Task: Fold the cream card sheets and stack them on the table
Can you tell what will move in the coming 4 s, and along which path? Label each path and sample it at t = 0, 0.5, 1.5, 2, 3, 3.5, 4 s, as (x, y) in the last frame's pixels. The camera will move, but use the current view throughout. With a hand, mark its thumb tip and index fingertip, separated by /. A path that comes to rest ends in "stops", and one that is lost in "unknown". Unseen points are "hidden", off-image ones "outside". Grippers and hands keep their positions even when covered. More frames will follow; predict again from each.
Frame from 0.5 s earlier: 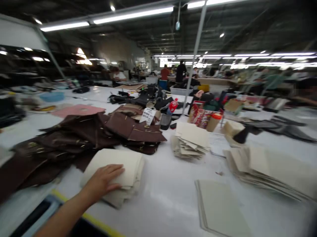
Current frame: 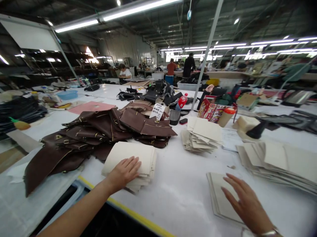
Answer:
large cream card sheet: (130, 158) (146, 169) (182, 193) stops
stack of small grey-cream cards: (229, 196) (229, 196) (229, 196) (234, 195) (233, 193) (233, 195) (237, 198)
right hand: (227, 191)/(227, 178) (219, 201)/(230, 189) (220, 206)/(226, 190) (233, 206)/(230, 203) (227, 200)/(223, 197) (228, 204)/(226, 202) (264, 186)/(258, 185)

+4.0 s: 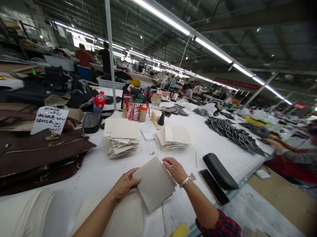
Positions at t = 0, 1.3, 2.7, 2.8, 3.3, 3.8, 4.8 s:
stack of small grey-cream cards: (155, 183) (151, 209) (161, 228) (160, 229) (159, 210) (159, 188) (162, 182)
single grey-cream card: hidden hidden hidden hidden hidden (161, 226) (129, 197)
left hand: (142, 179)/(145, 169) (136, 182)/(136, 180) (159, 219)/(163, 203) (159, 216)/(161, 205) (157, 209)/(155, 209) (144, 206)/(146, 205) (121, 229)/(125, 207)
right hand: (164, 163)/(162, 164) (159, 177)/(157, 186) (161, 189)/(163, 194) (161, 187)/(162, 193) (159, 181)/(160, 184) (164, 169)/(166, 170) (119, 226)/(124, 202)

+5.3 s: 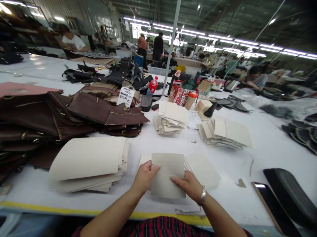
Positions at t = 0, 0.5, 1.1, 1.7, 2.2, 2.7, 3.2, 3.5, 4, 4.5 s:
large cream card sheet: (148, 162) (148, 162) (148, 162) (148, 162) (150, 171) (149, 172) (150, 173) (151, 170) (155, 171) (158, 171)
single grey-cream card: (168, 175) (173, 181) (170, 163) (162, 171) stops
left hand: (160, 165)/(162, 161) (159, 168)/(150, 148) (159, 167)/(159, 163) (148, 178)/(149, 172) (140, 198)/(148, 191) (140, 198)/(148, 190) (140, 197)/(148, 189) (145, 195)/(150, 189) (149, 190)/(150, 188) (150, 190)/(150, 188)
right hand: (174, 178)/(169, 175) (178, 178)/(176, 177) (188, 166)/(173, 164) (166, 179)/(164, 176) (167, 180)/(166, 176) (166, 180)/(165, 177) (166, 180)/(166, 178) (166, 179)/(166, 176) (172, 183)/(176, 183) (172, 183)/(176, 183)

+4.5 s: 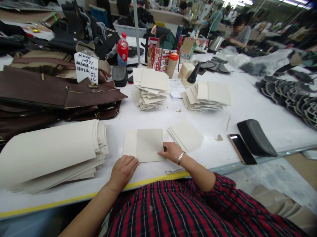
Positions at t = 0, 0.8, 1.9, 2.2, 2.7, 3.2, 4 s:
large cream card sheet: (142, 145) (141, 147) (138, 143) (138, 141) (138, 141) (139, 139) (142, 141)
left hand: (137, 164)/(138, 162) (136, 165)/(136, 160) (143, 149)/(142, 143) (143, 148)/(142, 140) (144, 150)/(140, 142) (134, 140)/(131, 131) (137, 137)/(133, 126)
right hand: (160, 153)/(163, 152) (160, 153)/(163, 151) (158, 151)/(159, 151) (156, 144)/(158, 148) (158, 143)/(163, 148) (158, 145)/(162, 147) (158, 147)/(163, 148)

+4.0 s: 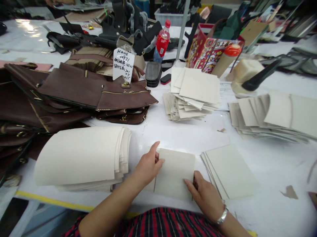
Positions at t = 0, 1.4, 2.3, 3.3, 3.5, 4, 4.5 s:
large cream card sheet: (168, 172) (166, 170) (170, 170) (169, 175) (173, 179) (181, 209) outside
single grey-cream card: (174, 174) (175, 173) (176, 171) (173, 175) (179, 182) (189, 213) hidden
left hand: (162, 161)/(160, 144) (165, 170)/(168, 161) (158, 170)/(162, 161) (155, 162)/(157, 151) (158, 164)/(152, 150) (154, 205)/(155, 198) outside
right hand: (187, 181)/(193, 184) (190, 173)/(192, 179) (181, 156)/(178, 150) (167, 158)/(167, 148) (173, 163)/(171, 150) (201, 213)/(190, 203) outside

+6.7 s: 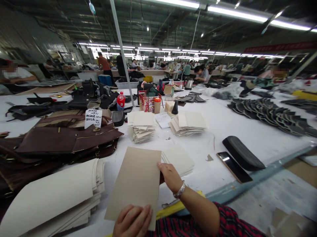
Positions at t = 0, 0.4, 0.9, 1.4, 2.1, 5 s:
large cream card sheet: (136, 184) (148, 193) (141, 198) (142, 198) (142, 196) (191, 116)
single grey-cream card: hidden (153, 192) (145, 197) (145, 198) (145, 196) hidden
large cream card sheet: (51, 196) (51, 196) (51, 196) (51, 196) (51, 196) (131, 184)
left hand: (144, 228)/(152, 216) (127, 187)/(128, 180) (127, 183)/(125, 176) (129, 183)/(126, 177) (128, 184)/(126, 179) (140, 200)/(147, 191)
right hand: (157, 162)/(155, 173) (163, 159)/(158, 155) (140, 180)/(137, 176) (137, 179)/(135, 175) (134, 236)/(125, 213) (171, 165)/(175, 156)

